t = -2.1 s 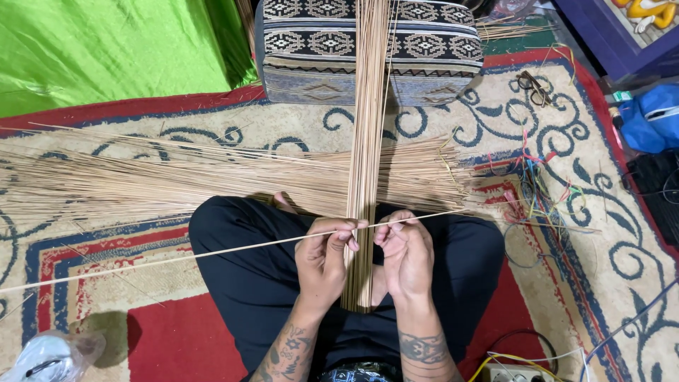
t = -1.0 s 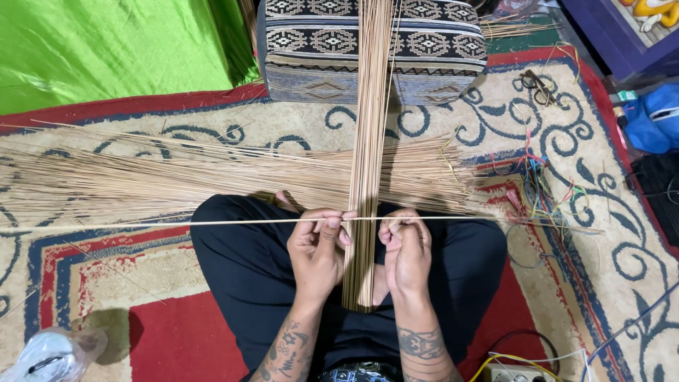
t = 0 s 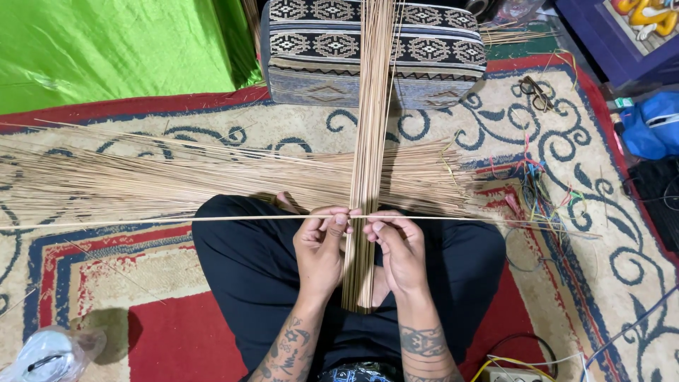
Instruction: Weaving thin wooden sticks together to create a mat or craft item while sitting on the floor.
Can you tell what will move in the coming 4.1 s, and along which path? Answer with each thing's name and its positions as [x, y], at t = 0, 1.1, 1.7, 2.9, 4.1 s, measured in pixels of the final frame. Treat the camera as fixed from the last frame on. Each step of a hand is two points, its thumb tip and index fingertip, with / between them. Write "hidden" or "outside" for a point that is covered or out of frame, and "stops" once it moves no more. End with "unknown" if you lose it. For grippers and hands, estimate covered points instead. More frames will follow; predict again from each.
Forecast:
long thin wooden stick: [318, 216] [320, 223] [339, 215] stops
left hand: [343, 212]/[346, 209] [360, 221]/[365, 217] [337, 210]/[340, 203] [337, 210]/[334, 202] [327, 211]/[327, 201]
right hand: [374, 225]/[370, 215] [388, 225]/[386, 222] [395, 214]/[386, 207] [394, 214]/[380, 213] [394, 213]/[381, 213]

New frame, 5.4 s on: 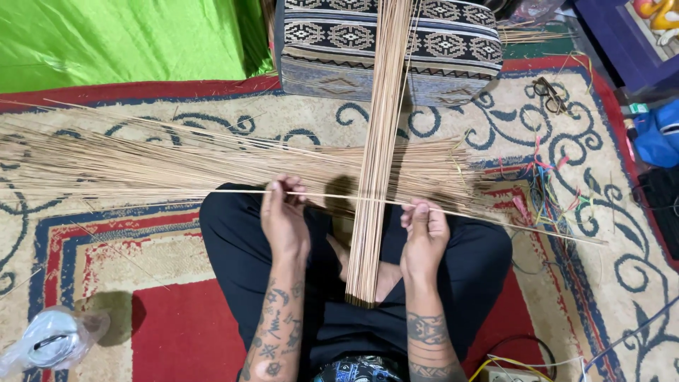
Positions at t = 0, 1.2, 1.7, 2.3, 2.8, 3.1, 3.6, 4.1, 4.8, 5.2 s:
long thin wooden stick: [334, 196] [332, 201] [334, 202] [364, 204] [424, 210] [446, 211] [458, 215] [533, 166] hidden hidden
left hand: [276, 182]/[287, 176] [288, 191]/[293, 183] [298, 193]/[304, 188] [340, 197]/[344, 187] [313, 192]/[316, 187] [280, 186]/[284, 176] [274, 190]/[277, 182] [357, 246]/[358, 223] [347, 185]/[348, 174] [325, 180]/[325, 175]
right hand: [422, 204]/[412, 201] [423, 212]/[410, 202] [428, 207]/[417, 211] [400, 212]/[391, 201] [422, 207]/[410, 202] [436, 206]/[424, 202] [454, 209]/[443, 205] [477, 189]/[474, 173] [399, 204]/[406, 201] [398, 201]/[401, 200]

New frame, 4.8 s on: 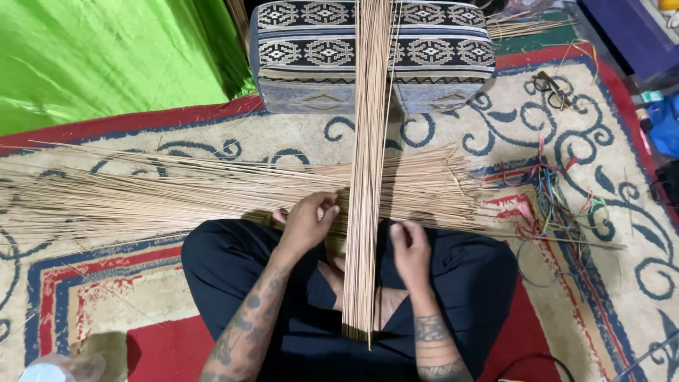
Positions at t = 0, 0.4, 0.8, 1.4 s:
long thin wooden stick: hidden hidden [227, 169] [312, 202]
left hand: [335, 210]/[336, 197] [316, 200]/[316, 194] [247, 178]/[248, 184] [311, 217]/[322, 203]

